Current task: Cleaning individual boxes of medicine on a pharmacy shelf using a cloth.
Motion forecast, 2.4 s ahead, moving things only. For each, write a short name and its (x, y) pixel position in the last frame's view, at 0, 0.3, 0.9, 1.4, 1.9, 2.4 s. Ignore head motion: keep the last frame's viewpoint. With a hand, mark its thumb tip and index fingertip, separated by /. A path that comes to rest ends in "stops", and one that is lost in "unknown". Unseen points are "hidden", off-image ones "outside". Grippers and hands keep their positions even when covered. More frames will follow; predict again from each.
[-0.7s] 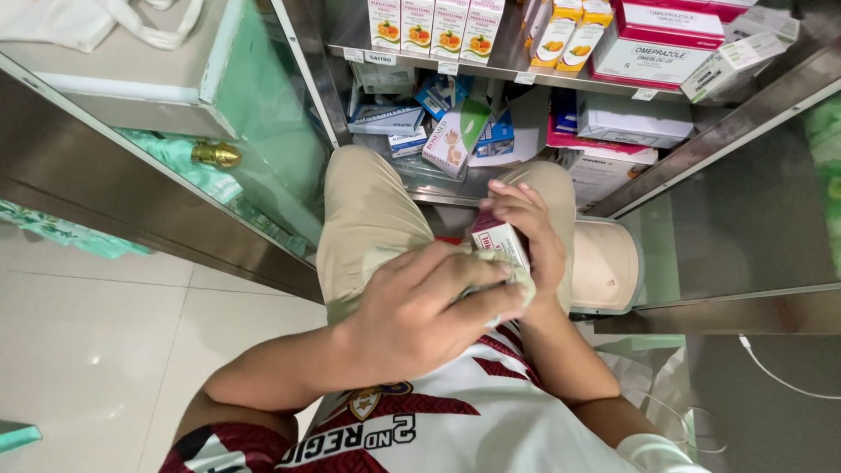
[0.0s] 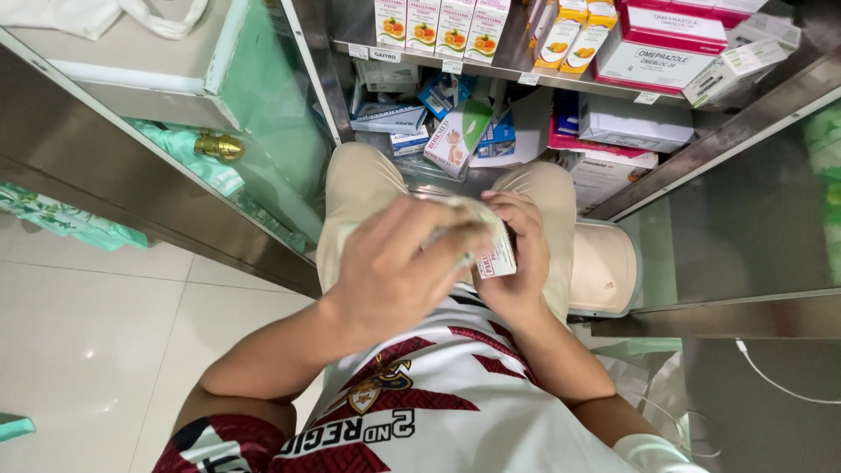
small pink and white medicine box: (494, 250) (493, 265) (478, 262) (480, 258) (484, 256) (506, 230)
crumpled pale cloth: (467, 221) (473, 243) (454, 234) (472, 251) (478, 248) (472, 268)
left hand: (484, 250)/(489, 237) (489, 264)/(488, 250) (463, 259)/(471, 245) (473, 283)/(487, 278) (475, 281)/(485, 270) (477, 297)/(482, 271)
right hand: (472, 246)/(489, 214) (469, 257)/(485, 223) (450, 250)/(473, 224) (456, 265)/(469, 225) (457, 255)/(469, 221) (527, 231)/(507, 166)

